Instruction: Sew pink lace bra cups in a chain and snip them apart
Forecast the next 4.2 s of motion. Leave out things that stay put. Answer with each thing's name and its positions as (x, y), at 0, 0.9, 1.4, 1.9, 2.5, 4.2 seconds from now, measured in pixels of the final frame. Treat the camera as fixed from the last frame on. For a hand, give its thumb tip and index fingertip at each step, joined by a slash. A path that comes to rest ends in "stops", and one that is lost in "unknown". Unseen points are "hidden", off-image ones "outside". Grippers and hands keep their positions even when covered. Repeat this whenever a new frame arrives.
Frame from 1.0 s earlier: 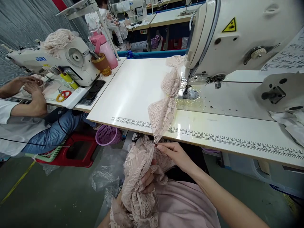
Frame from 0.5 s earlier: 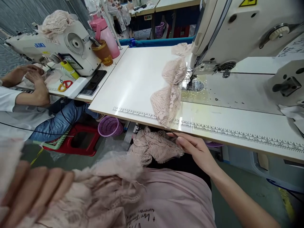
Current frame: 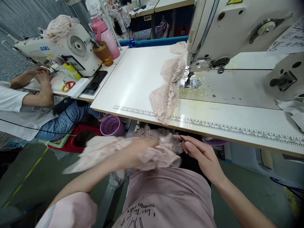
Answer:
green-handled thread snips: (182, 139) (197, 133) (153, 139) (157, 140) (161, 141) (163, 135)
chain of pink lace bra cups: (169, 85) (169, 85) (167, 95) (159, 98) (154, 103) (156, 89)
bunch of pink lace bra cups: (131, 153) (151, 144) (158, 148) stops
left hand: (161, 153)/(158, 148) (174, 164)/(176, 146) unknown
right hand: (186, 143)/(176, 137) (189, 131)/(179, 123) (152, 142)/(148, 143) (120, 221)/(116, 207) (162, 143)/(156, 145) (164, 136)/(156, 140)

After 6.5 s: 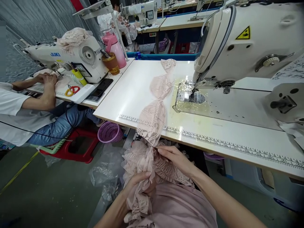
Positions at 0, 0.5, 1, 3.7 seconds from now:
green-handled thread snips: (156, 149) (156, 150) (153, 146) (144, 176)
chain of pink lace bra cups: (157, 106) (156, 106) (157, 105) (162, 102)
right hand: (157, 149)/(154, 157) (157, 150)/(152, 154) (153, 146)/(149, 151) (141, 176)/(137, 176)

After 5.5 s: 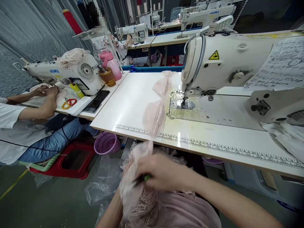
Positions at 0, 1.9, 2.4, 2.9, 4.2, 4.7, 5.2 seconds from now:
green-handled thread snips: (142, 179) (154, 151) (161, 130) outside hidden hidden hidden
chain of pink lace bra cups: (157, 109) (158, 112) (158, 111) (160, 114) (157, 110) (157, 119) (156, 107)
bunch of pink lace bra cups: (138, 196) (140, 196) (137, 194) (141, 188) hidden (131, 185) (135, 193)
left hand: (145, 155)/(151, 164) (146, 179)/(143, 186) (139, 164)/(138, 173) (148, 150)/(159, 151) unknown
right hand: (144, 178)/(134, 182) (156, 150)/(159, 166) (158, 132)/(156, 131) outside (160, 138)/(153, 130) outside (166, 164)/(157, 173)

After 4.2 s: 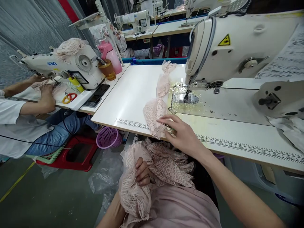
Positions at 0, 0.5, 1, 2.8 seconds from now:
chain of pink lace bra cups: (159, 104) (158, 114) (158, 101) (160, 103)
bunch of pink lace bra cups: hidden (133, 178) (136, 186) (140, 171)
right hand: (162, 132)/(155, 124) (131, 226)/outside (167, 159)/(158, 167) unknown

